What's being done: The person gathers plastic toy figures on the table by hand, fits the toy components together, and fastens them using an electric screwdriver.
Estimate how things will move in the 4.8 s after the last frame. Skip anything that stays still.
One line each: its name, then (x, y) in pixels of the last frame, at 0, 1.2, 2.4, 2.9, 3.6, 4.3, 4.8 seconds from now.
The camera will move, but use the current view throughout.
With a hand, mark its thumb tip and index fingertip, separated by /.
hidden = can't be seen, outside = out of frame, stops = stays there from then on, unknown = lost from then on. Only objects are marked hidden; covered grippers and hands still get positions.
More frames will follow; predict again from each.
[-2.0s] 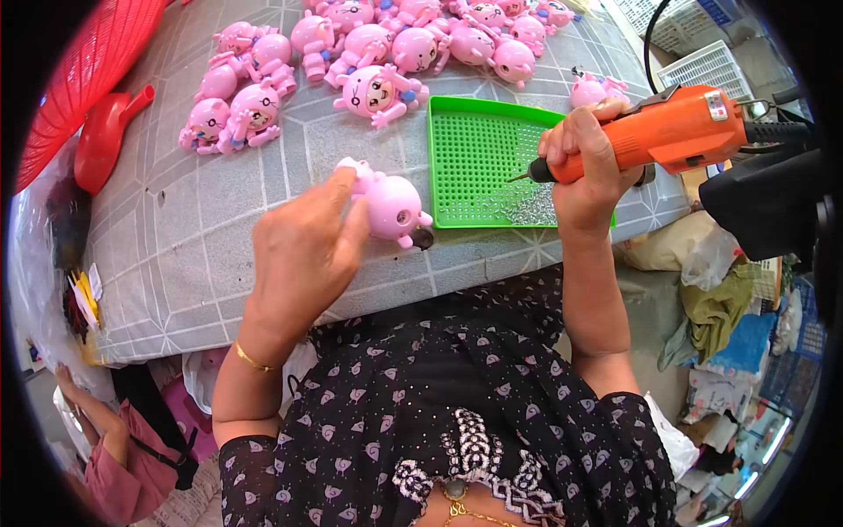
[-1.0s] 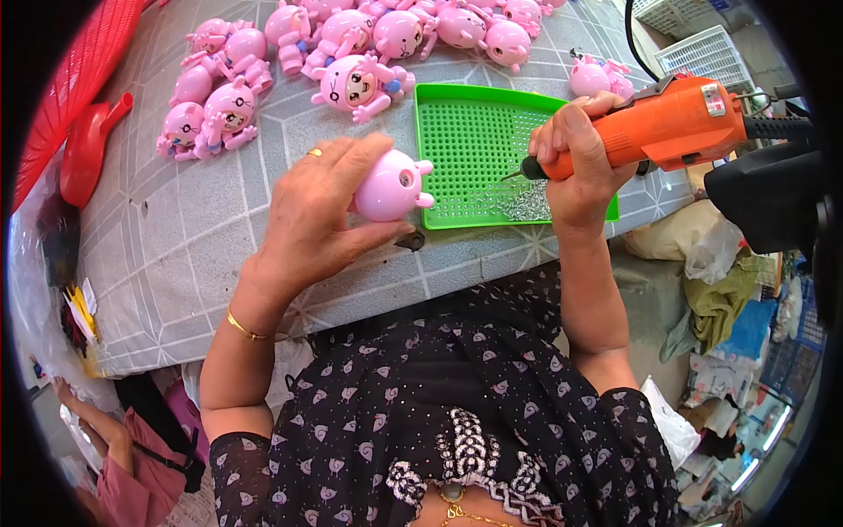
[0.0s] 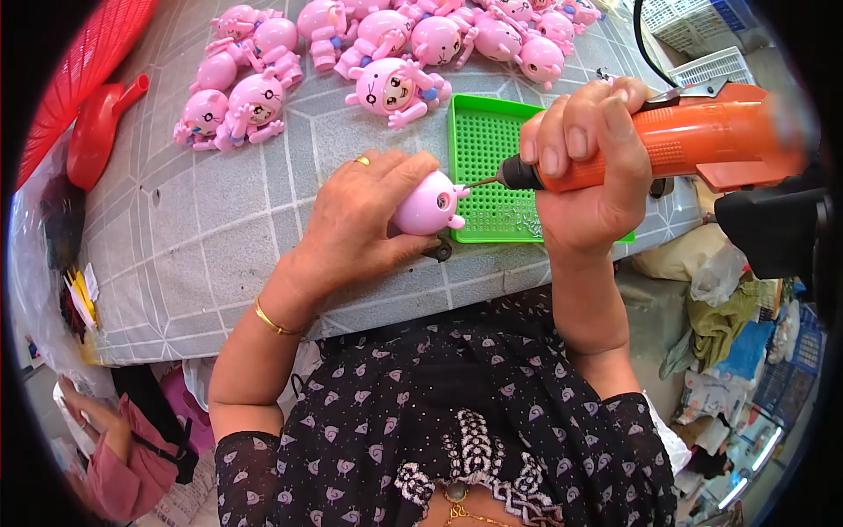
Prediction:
orange electric screwdriver: (659, 142) (648, 123) (663, 166) (640, 114) (646, 111) (686, 169) (659, 191)
right hand: (609, 105)/(612, 97) (514, 93)/(557, 122) (576, 134)/(581, 137) (503, 90)/(531, 108) (463, 103)/(516, 125) (609, 143)/(609, 140) (573, 176)/(589, 160)

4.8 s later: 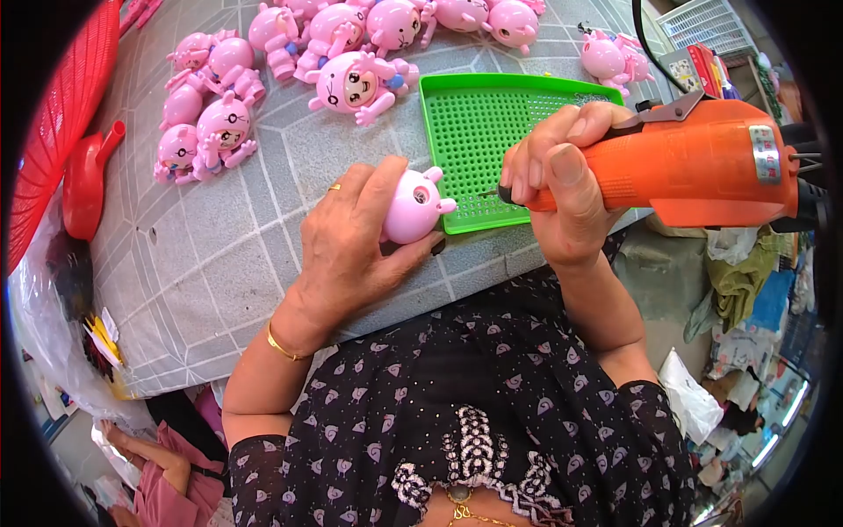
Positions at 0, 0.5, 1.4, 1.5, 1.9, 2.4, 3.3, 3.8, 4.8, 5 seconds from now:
orange electric screwdriver: (659, 161) (637, 159) (638, 183) (634, 178) (628, 173) (623, 183) (620, 200) (620, 212) (613, 221) (614, 200)
right hand: (549, 156)/(570, 131) (518, 153)/(544, 131) (582, 167)/(567, 126) (569, 163)/(559, 124) (546, 157)/(549, 118) (532, 166)/(549, 127) (524, 192)/(552, 140) (535, 209)/(557, 148) (515, 217)/(551, 171) (479, 177)/(536, 166)

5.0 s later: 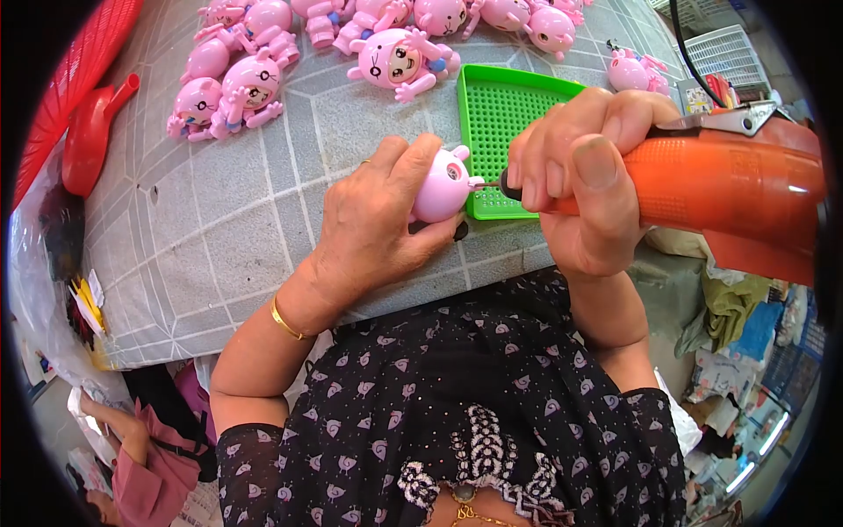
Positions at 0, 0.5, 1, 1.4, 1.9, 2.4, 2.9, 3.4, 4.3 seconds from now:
orange electric screwdriver: (678, 182) (678, 181) (671, 187) (672, 187) (667, 192) (665, 218) (694, 172) (691, 208) (677, 189)
right hand: (580, 141)/(607, 149) (603, 148)/(626, 138) (627, 156)/(630, 139) (624, 152)/(628, 136) (607, 140)/(619, 152) (573, 133)/(598, 165) (621, 100)/(637, 111) (637, 140)/(627, 132) (603, 121)/(609, 137)

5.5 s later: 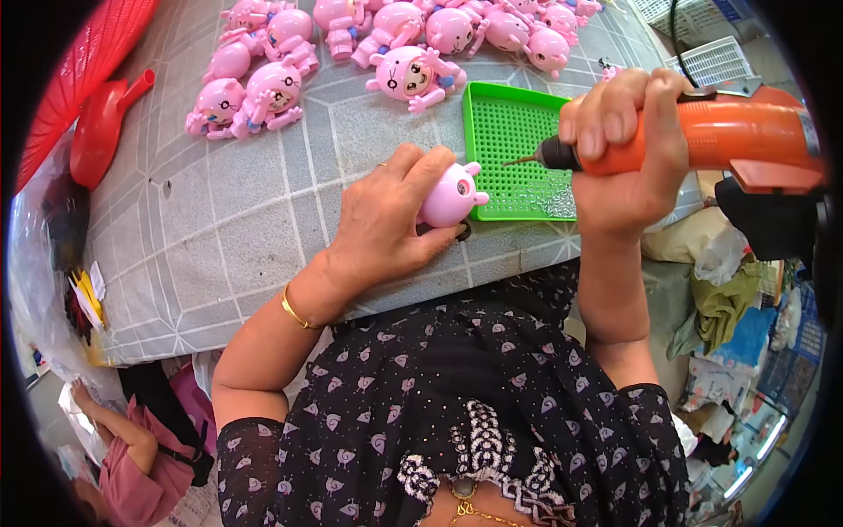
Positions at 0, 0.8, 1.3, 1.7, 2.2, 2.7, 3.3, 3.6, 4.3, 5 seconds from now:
pink plastic toy figure: (445, 195) (416, 171) (334, 145) (304, 139) (290, 135) (78, 352) hidden hidden hidden hidden
orange electric screwdriver: (692, 137) (670, 107) (710, 61) stops
pink plastic toy figure: (270, 96) (270, 96) (270, 96) (270, 96) (270, 96) (270, 96) (270, 96) (270, 96) (335, 148) (321, 127)
left hand: (452, 225)/(450, 160) (430, 216)/(428, 122) (258, 128)/(371, 91) (220, 149)/(324, 76) (218, 151)/(312, 80) (61, 381)/(50, 307) (212, 359)/(214, 351) (188, 377)/(173, 370) (260, 129)/(355, 123) (234, 137)/(321, 85)
right hand: (671, 93)/(649, 94) (616, 96)/(638, 71) (518, 170)/(542, 102) (319, 186)/(313, 157) (299, 189)/(299, 141) (351, 249)/(330, 191) (298, 211)/(268, 189) (269, 113)/(226, 70) (356, 195)/(308, 111) (310, 192)/(300, 169)

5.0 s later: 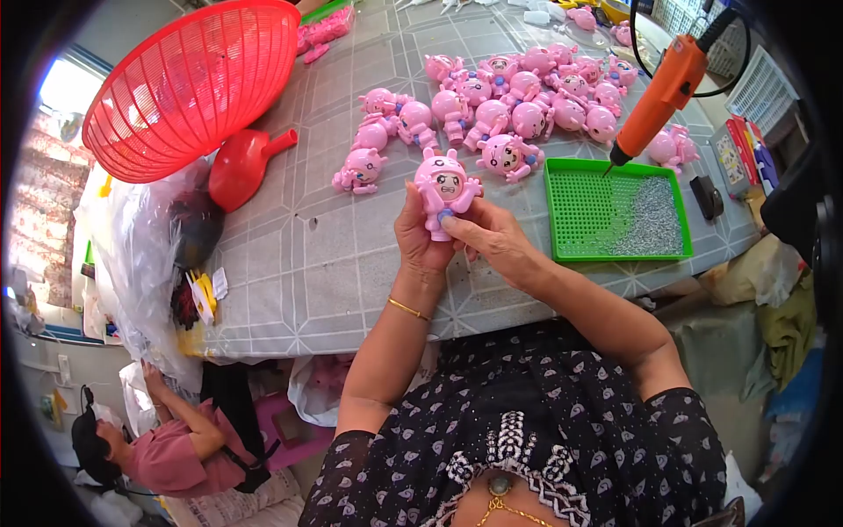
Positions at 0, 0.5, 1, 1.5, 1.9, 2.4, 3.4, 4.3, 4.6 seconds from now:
orange electric screwdriver: (659, 100) (659, 100) (659, 100) (659, 100) (659, 100) (659, 100) (665, 95) (680, 153) (674, 147)
pink plastic toy figure: (444, 192) (445, 192) (446, 191) (451, 187) (463, 187) (498, 224) (525, 234) stops
left hand: (397, 183)/(448, 160) (415, 192)/(440, 148) (422, 195)/(431, 148) (422, 174)/(419, 161) (478, 192)/(456, 171) (510, 218)/(503, 195) (547, 248)/(533, 206) (543, 250)/(529, 210) (542, 248)/(527, 208)
right hand: (447, 218)/(438, 209) (454, 220)/(447, 208) (465, 213)/(452, 197) (490, 191)/(464, 208) (481, 203)/(466, 205) (675, 108)/(693, 93) (640, 85)/(637, 76) (664, 161)/(647, 141) (685, 153)/(646, 120)

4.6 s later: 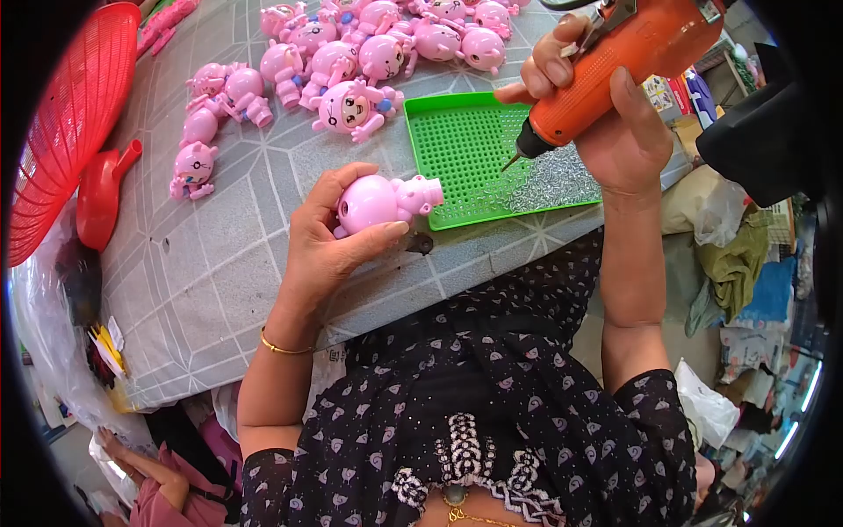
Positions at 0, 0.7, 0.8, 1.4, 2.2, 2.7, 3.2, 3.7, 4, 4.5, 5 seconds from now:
orange electric screwdriver: (615, 63) (590, 94) (584, 96) (580, 106) (501, 57) (456, 55) (393, 80) (433, 67) (428, 67) (390, 66) (348, 46)
right hand: (633, 76)/(553, 24) (524, 98)/(531, 92) (523, 98)/(531, 94) (523, 105)/(532, 106) (521, 42)/(527, 54) (484, 61)/(495, 56) (456, 91)/(472, 85) (470, 73)/(487, 78) (461, 71)/(484, 70) (439, 71)/(464, 67) (403, 83)/(441, 89)

